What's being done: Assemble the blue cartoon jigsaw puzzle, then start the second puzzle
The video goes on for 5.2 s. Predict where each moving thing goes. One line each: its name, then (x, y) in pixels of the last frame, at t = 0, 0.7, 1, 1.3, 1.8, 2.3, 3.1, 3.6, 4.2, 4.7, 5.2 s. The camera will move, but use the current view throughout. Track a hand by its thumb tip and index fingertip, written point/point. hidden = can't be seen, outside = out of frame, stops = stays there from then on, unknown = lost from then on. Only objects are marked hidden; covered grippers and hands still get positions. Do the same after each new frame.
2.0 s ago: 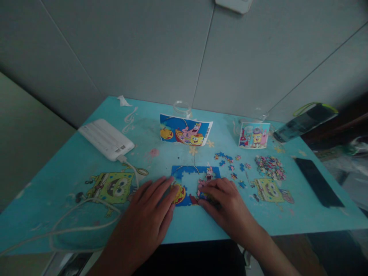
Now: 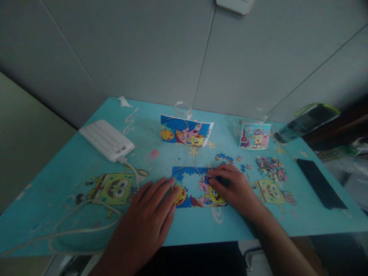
pink and blue jigsaw piece: (208, 176) (205, 179) (204, 179) (206, 177) (206, 177) (208, 175) (205, 176) (207, 175) (216, 168) (211, 173) (211, 173)
right hand: (211, 180)/(207, 175) (207, 184)/(205, 177) (205, 184)/(205, 178) (206, 183)/(208, 174) (209, 181)/(207, 176) (209, 182)/(206, 173) (208, 181)/(206, 175) (211, 178)/(209, 175) (222, 171)/(216, 167) (215, 175)/(209, 171) (215, 174)/(212, 171)

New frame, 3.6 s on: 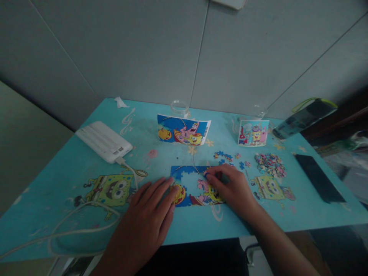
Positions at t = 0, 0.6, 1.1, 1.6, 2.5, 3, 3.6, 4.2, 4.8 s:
pink and blue jigsaw piece: (206, 173) (214, 166) (209, 171) (210, 171) hidden hidden hidden hidden hidden
pink jigsaw piece: (248, 163) (248, 163) (248, 163) (248, 163) (248, 163) (248, 165) (207, 188) (202, 187) (208, 186)
right hand: (210, 176)/(207, 174) (220, 169)/(214, 165) (214, 173)/(207, 170) (214, 172)/(210, 169) (254, 182)/(248, 177) (249, 167)/(247, 163) (211, 195)/(208, 195) (205, 193)/(201, 191) (214, 190)/(208, 186)

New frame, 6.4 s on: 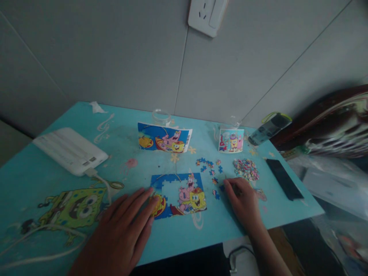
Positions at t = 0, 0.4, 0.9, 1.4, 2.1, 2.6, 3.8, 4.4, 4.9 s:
pink and orange jigsaw piece: (219, 163) (219, 163) (216, 164) (197, 179) (180, 190) (178, 196) (200, 172) (204, 165) (203, 166)
right hand: (226, 183)/(226, 184) (221, 174)/(222, 172) (216, 165)/(220, 162) (198, 180)/(196, 180) (182, 193)/(180, 193) (180, 198)/(178, 198) (207, 171)/(205, 170) (208, 167)/(204, 165) (204, 170)/(204, 167)

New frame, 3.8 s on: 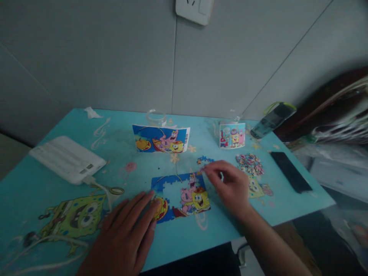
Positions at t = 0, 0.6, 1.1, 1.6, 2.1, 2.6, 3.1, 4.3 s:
pink and orange jigsaw piece: (200, 172) (205, 163) (205, 165) (215, 155) (225, 151) (218, 155) stops
blue patterned jigsaw piece: hidden hidden hidden hidden hidden hidden (212, 162) (174, 201)
right hand: (208, 170)/(205, 170) (210, 165)/(205, 163) (206, 168)/(205, 165) (218, 155)/(216, 152) (228, 153)/(227, 149) (224, 156)/(223, 153) (214, 161)/(216, 161) (177, 202)/(174, 204)

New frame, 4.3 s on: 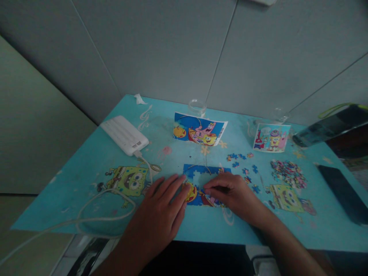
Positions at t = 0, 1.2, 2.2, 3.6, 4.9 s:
right hand: (207, 191)/(204, 192) (207, 190)/(202, 191) (210, 192)/(208, 194) (216, 187)/(210, 187) (212, 186)/(207, 186)

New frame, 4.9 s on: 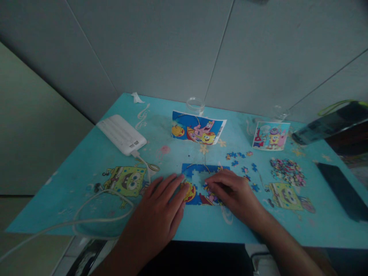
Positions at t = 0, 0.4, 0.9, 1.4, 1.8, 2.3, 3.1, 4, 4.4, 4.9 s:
blue patterned jigsaw piece: (205, 184) (206, 184) (207, 183) (252, 155) (250, 155) hidden hidden hidden hidden hidden
dark blue jigsaw piece: hidden hidden hidden hidden hidden hidden (256, 168) (256, 168) (261, 174) (259, 174)
right hand: (211, 186)/(205, 186) (212, 186)/(205, 186) (214, 185)/(207, 185) (259, 158)/(253, 154) (255, 158)/(251, 156) (243, 156)/(239, 150) (249, 184)/(246, 179) (260, 182)/(256, 174) (269, 179)/(263, 174) (267, 179)/(261, 174)

